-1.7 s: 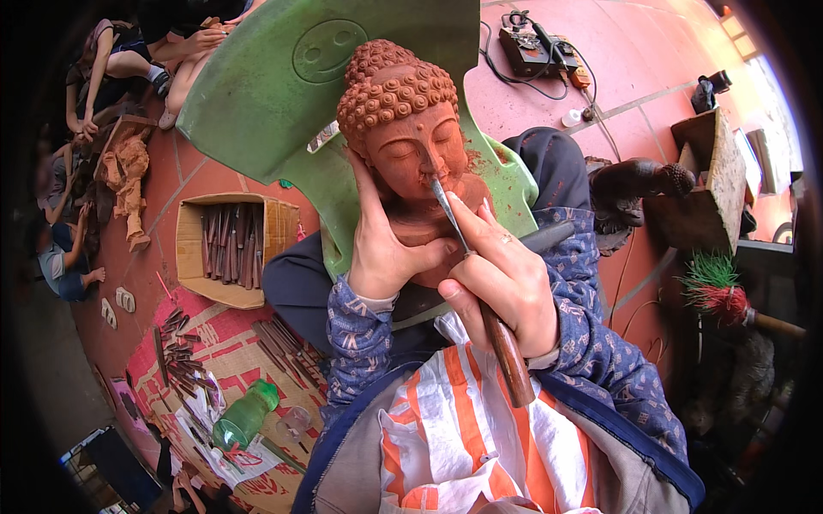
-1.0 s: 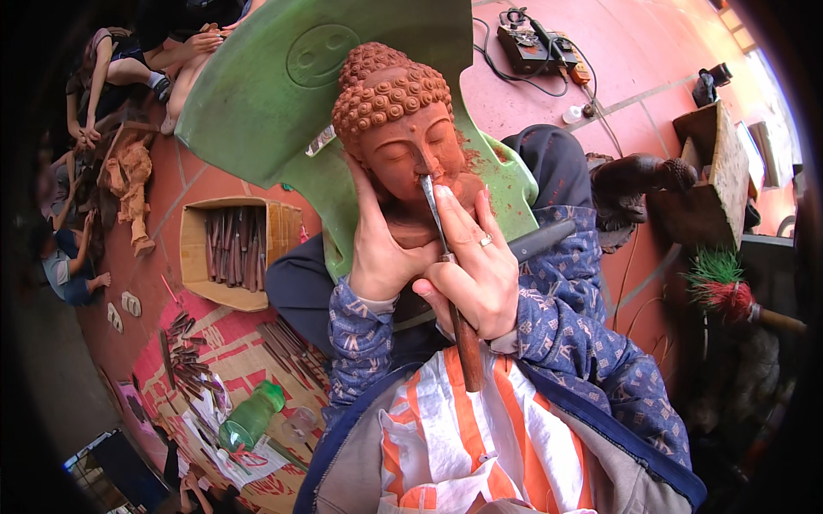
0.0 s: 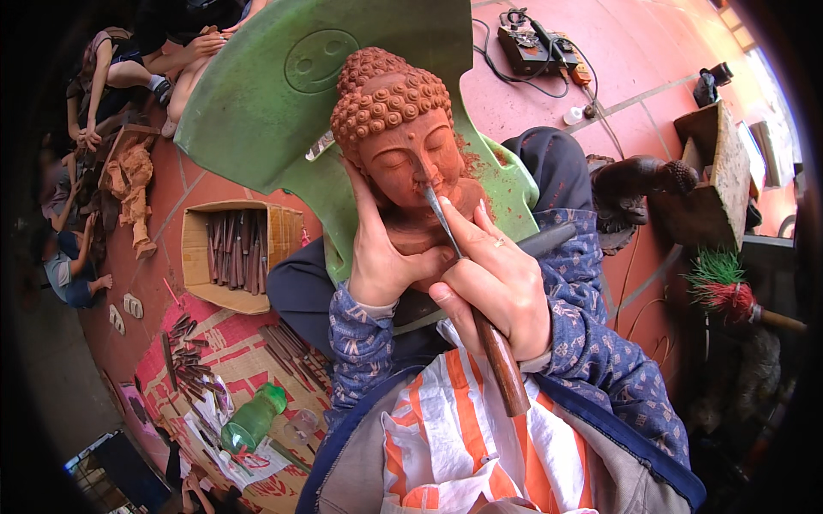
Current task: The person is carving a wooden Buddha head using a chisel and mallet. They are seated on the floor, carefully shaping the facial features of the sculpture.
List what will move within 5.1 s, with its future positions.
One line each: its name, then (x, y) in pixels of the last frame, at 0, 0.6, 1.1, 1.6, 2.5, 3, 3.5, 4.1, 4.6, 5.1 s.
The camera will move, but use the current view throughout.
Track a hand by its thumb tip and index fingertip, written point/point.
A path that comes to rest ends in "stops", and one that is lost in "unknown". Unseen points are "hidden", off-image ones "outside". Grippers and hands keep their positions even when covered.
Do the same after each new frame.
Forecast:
wood-handled chisel with narrow shiny blade: (478, 308) (472, 305) (468, 306) (482, 300) (456, 310) (443, 288) (489, 290) (444, 301) (593, 244) (612, 200)
carved wooden Buddha head: (404, 154) (403, 155) (404, 156) (406, 159) (405, 153) (404, 153) (401, 160) (399, 156) (406, 165) (417, 174)
left hand: (457, 249)/(344, 164) (457, 250)/(343, 162) (447, 234)/(349, 156) (454, 245)/(343, 154) (460, 240)/(350, 161) (453, 236)/(344, 160) (451, 242)/(343, 152) (416, 196)/(359, 149) (447, 247)/(342, 158) (463, 255)/(390, 203)
right hand: (430, 297)/(459, 283) (432, 293)/(459, 287) (425, 293)/(454, 285) (431, 320)/(466, 300) (413, 287)/(446, 283) (402, 284)/(440, 275) (439, 294)/(465, 271) (403, 290)/(436, 275) (604, 250)/(561, 218) (644, 194)/(584, 165)

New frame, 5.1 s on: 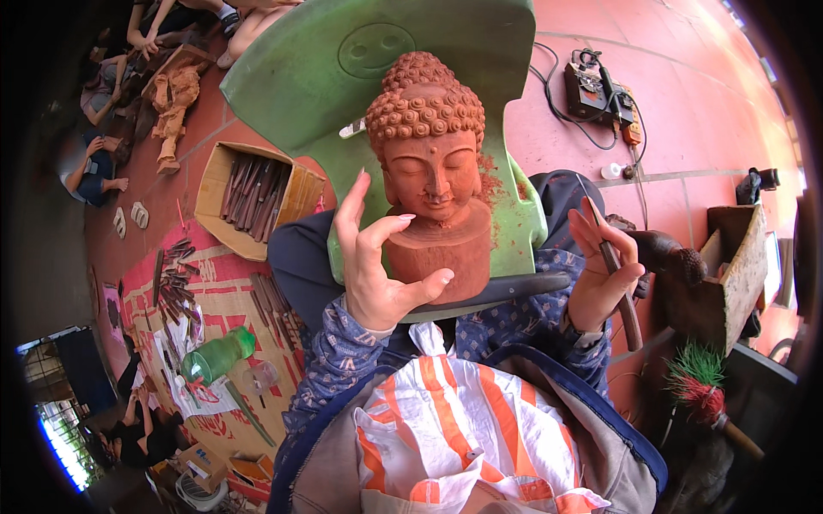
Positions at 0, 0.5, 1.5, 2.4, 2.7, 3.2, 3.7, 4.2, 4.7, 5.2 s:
wood-handled chisel with narrow shiny blade: (613, 267) (595, 270) (528, 340) (300, 329) (297, 321) hidden hidden hidden hidden hidden
wood-handled chisel with dark flat blade: hidden hidden hidden hidden hidden hidden hidden hidden (252, 272) (514, 317)
left hand: (454, 271)/(400, 204) (460, 263)/(435, 201) (457, 343)/(456, 333) (311, 350)/(306, 351) (316, 341)/(312, 340) (308, 329)/(303, 329) (325, 306)/(317, 302) (322, 296)/(319, 294) (278, 301)/(280, 298) (446, 319)/(447, 309)
right hand: (645, 273)/(599, 224) (626, 273)/(577, 229) (535, 380)/(498, 325) (622, 195)/(618, 182) (632, 179)/(629, 167) (621, 166)/(612, 163) (622, 166)/(604, 197) (598, 184)/(583, 183) (578, 202)/(587, 171) (484, 336)/(480, 309)

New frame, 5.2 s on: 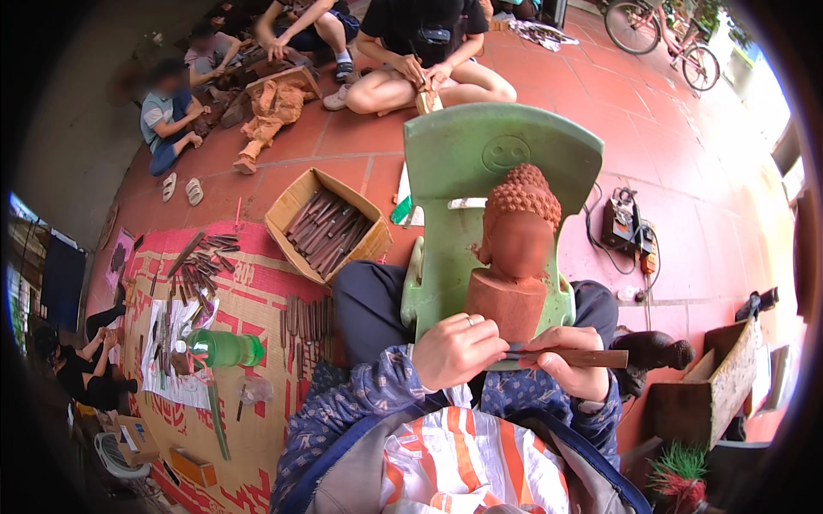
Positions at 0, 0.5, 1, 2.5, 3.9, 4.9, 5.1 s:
wood-handled chisel with dark flat blade: (553, 357) (592, 338) (592, 319) (579, 296) (582, 298) stops
left hand: (496, 357)/(502, 347) (506, 300)/(482, 253) (504, 276)/(466, 210) (538, 288)/(475, 220) (528, 289)/(476, 217) stops
right hand: (532, 363)/(530, 348) (570, 343)/(565, 329) (574, 313)/(569, 310) (563, 296)/(561, 297) (564, 294)/(561, 294) stops

